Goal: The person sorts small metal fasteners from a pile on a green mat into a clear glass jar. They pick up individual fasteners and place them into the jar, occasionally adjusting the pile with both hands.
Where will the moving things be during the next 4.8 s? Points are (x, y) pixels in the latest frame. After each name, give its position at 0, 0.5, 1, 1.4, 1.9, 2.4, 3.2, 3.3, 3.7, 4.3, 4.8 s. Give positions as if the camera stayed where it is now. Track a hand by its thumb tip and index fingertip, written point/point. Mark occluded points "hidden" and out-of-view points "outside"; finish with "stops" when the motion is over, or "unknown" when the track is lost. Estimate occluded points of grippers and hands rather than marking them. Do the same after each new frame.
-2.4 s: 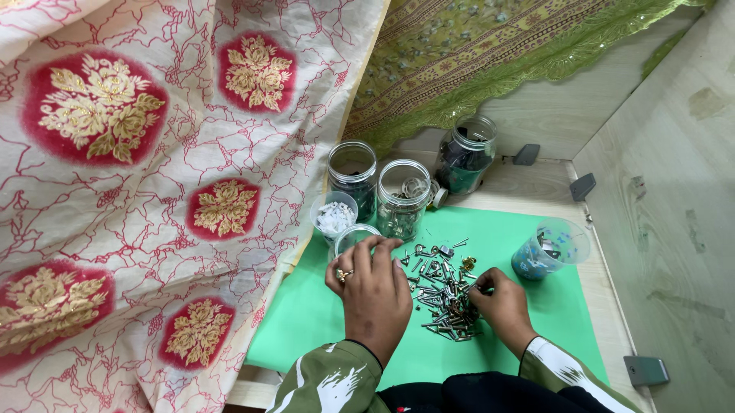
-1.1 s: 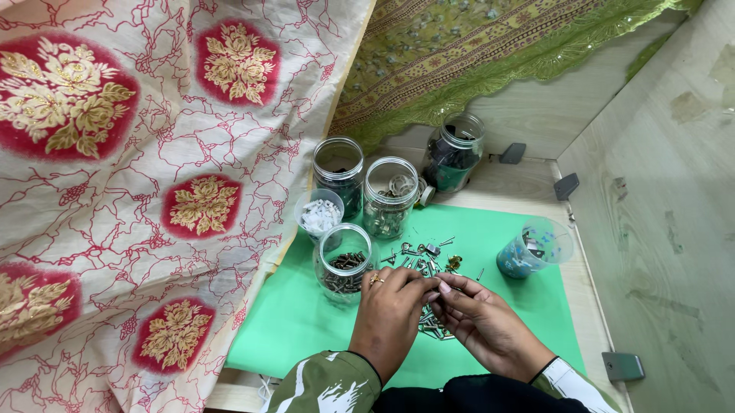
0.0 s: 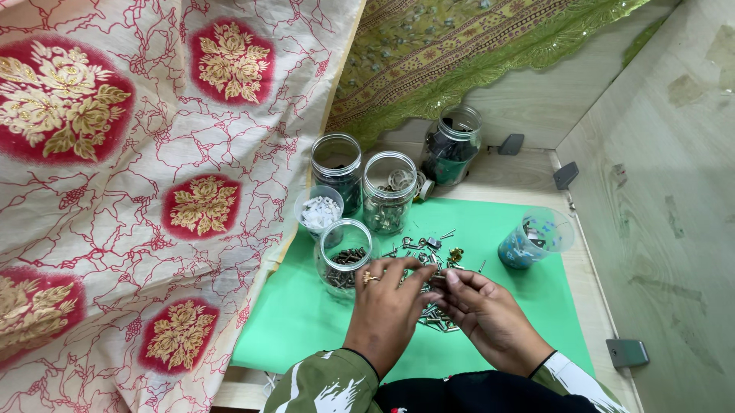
small dark metal screw: hidden hidden hidden hidden (455, 280) (433, 278) hidden hidden hidden hidden hidden
small dark metal screw: hidden hidden hidden hidden hidden hidden hidden hidden (461, 299) (462, 289) (462, 274)
left hand: (435, 297)/(433, 269) (378, 275)/(387, 244) (356, 255)/(349, 235) (381, 260)/(377, 239) (402, 275)/(402, 255) (428, 295)/(428, 285) (359, 253)/(351, 233) (367, 256)/(359, 235) (377, 263)/(375, 241) (379, 265)/(380, 244) (384, 269)/(388, 248)
right hand: (456, 276)/(440, 276) (455, 290)/(462, 272) (469, 300)/(460, 280) (468, 292)/(469, 289) (454, 281)/(452, 274) (443, 284)/(437, 268) (438, 318)/(461, 285) (440, 315)/(460, 292) (458, 302)/(469, 292) (460, 294)/(464, 289) (464, 274)/(459, 270)

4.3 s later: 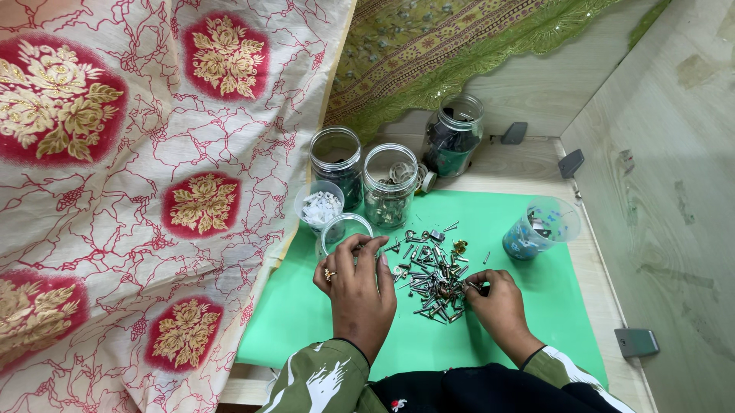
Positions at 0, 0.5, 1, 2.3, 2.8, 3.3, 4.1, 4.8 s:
small dark metal screw: (469, 283) (469, 269) (436, 273) hidden hidden hidden hidden hidden
small dark metal screw: hidden hidden hidden hidden hidden (455, 282) (440, 270) hidden
left hand: (384, 260)/(384, 239) (389, 265)/(392, 243) (423, 286)/(434, 262) (396, 254)/(393, 241) (408, 260)/(406, 247) (411, 263)/(411, 250) (437, 285)/(439, 270) (370, 247)/(372, 228)
right hand: (467, 288)/(471, 283) (471, 269)/(465, 264) (436, 287)/(436, 264) (453, 302)/(443, 280) (463, 305)/(454, 287) (456, 287)/(459, 277) (443, 279)/(441, 268) (453, 297)/(475, 268)

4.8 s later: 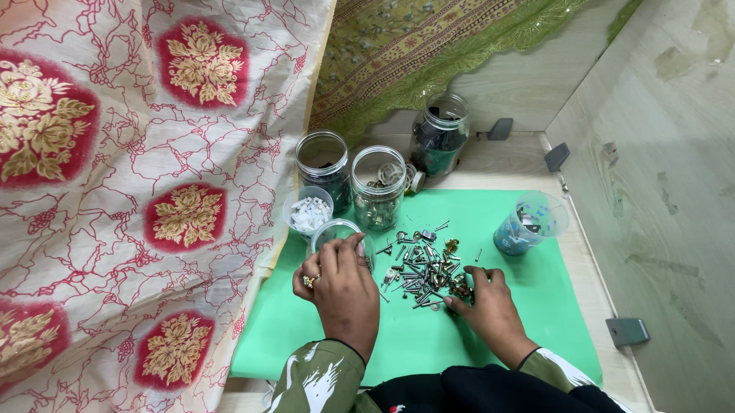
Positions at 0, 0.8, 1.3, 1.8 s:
left hand: (360, 254)/(361, 235) (370, 252)/(369, 235) (384, 265)/(387, 242) (384, 267)/(387, 245)
right hand: (447, 298)/(467, 267) (452, 290)/(458, 281) (450, 290)/(458, 281) (452, 296)/(464, 282)

